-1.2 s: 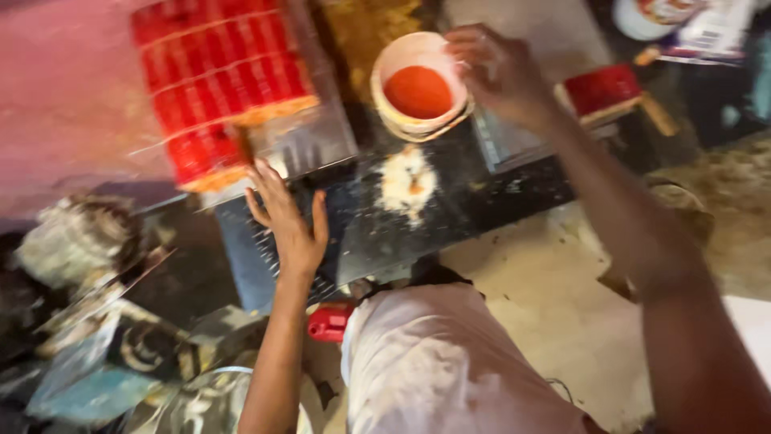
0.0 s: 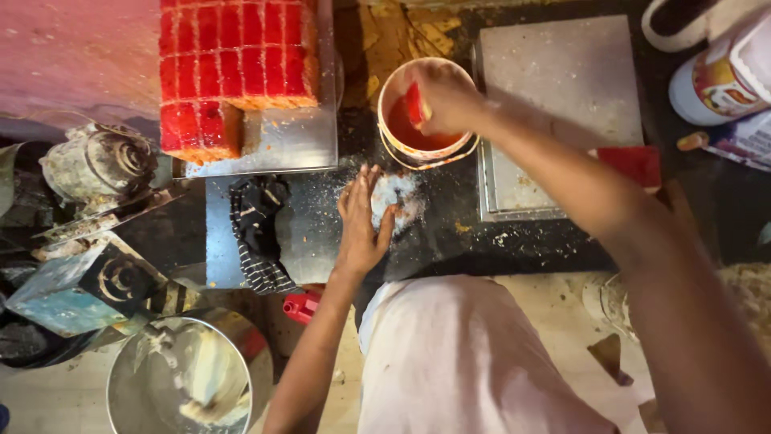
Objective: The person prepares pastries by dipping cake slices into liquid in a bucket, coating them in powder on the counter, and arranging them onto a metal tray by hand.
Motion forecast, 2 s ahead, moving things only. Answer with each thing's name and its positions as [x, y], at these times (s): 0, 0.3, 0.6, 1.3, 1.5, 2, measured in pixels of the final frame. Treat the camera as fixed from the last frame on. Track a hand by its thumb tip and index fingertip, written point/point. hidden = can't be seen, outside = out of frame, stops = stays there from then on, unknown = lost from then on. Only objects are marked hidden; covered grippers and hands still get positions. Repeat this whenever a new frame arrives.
red-topped cake slice: [416, 104] [416, 117] [412, 109] [402, 119] [417, 117] [435, 80]
left hand: [390, 209]/[361, 175] [364, 223]/[328, 195] [366, 225]/[332, 198] [357, 239]/[319, 215] [357, 235]/[312, 209] [397, 190]/[369, 162]
right hand: [422, 130]/[409, 81] [420, 130]/[410, 92] [411, 123]/[411, 85] [407, 123]/[403, 88] [402, 114]/[411, 86] [432, 93]/[451, 38]

